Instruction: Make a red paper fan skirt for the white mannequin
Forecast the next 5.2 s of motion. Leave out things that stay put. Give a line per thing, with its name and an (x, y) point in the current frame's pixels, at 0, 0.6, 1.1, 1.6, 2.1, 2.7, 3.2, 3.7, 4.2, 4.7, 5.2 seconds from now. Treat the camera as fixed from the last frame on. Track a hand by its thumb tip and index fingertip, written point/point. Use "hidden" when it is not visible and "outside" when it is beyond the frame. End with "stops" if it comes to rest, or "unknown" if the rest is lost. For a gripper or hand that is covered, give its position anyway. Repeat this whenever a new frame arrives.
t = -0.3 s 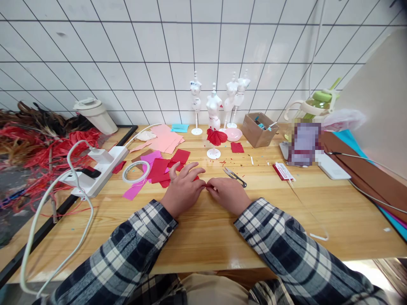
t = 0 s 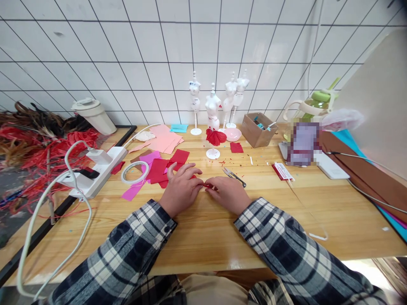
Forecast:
pleated red paper piece: (205, 185) (206, 186) (205, 188) (202, 186) (203, 187) (211, 197) (206, 194) (199, 184) stops
small white tape piece: hidden hidden hidden hidden hidden (223, 179) (211, 184) (209, 185) (207, 185) stops
left hand: (201, 183)/(204, 186) (205, 189)/(207, 187) (204, 186)/(206, 188) (200, 185)/(202, 189) (201, 186)/(202, 189) (212, 197)/(214, 197) (212, 195)/(215, 196) (203, 184)/(204, 185) stops
right hand: (208, 188)/(207, 187) (209, 187)/(210, 189) (209, 186)/(210, 189) (238, 166)/(237, 163) (248, 176)/(247, 177) (227, 176)/(226, 178) (213, 184)/(214, 184) (222, 178)/(219, 176) (206, 182)/(209, 181) (205, 184)/(204, 185) (205, 184)/(207, 182)

